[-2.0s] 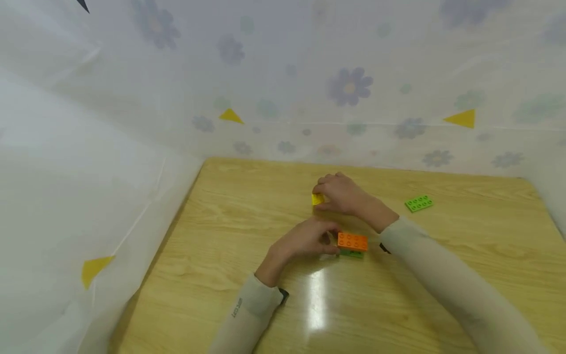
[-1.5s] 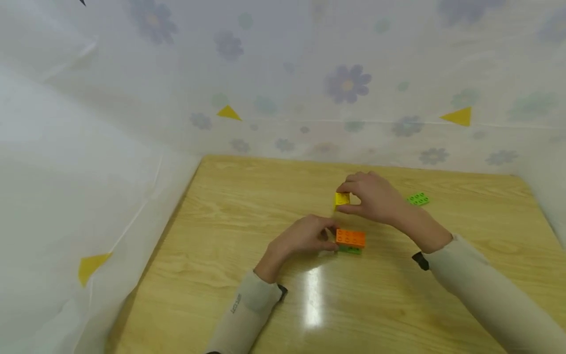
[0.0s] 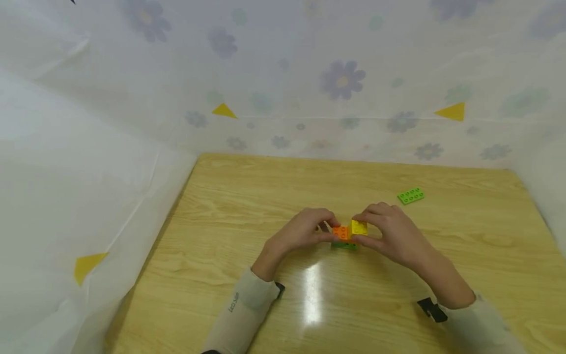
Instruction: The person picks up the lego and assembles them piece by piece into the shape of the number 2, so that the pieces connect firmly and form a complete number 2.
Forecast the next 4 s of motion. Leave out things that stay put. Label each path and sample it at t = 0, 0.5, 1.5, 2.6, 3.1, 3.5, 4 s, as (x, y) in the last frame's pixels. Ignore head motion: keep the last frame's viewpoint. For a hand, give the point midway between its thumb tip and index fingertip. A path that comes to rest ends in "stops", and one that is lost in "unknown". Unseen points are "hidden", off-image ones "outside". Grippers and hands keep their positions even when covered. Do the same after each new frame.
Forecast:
light green flat lego plate: (410, 197) (410, 197) (410, 197) (410, 197) (410, 197) (395, 195) (353, 217)
right hand: (356, 232) (356, 234) (355, 235) (417, 194) (418, 200) (404, 200) (366, 221)

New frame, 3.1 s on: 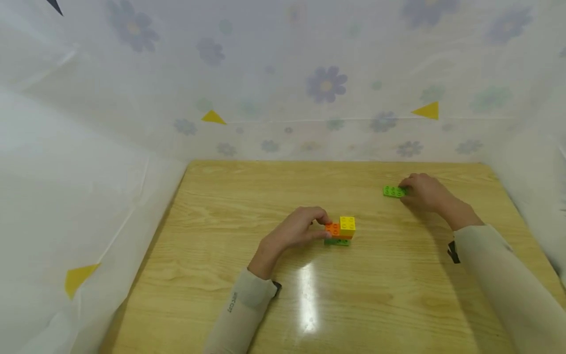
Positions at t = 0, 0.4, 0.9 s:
light green flat lego plate: (395, 192) (382, 189) (346, 211)
right hand: (403, 195) (390, 195) (357, 215)

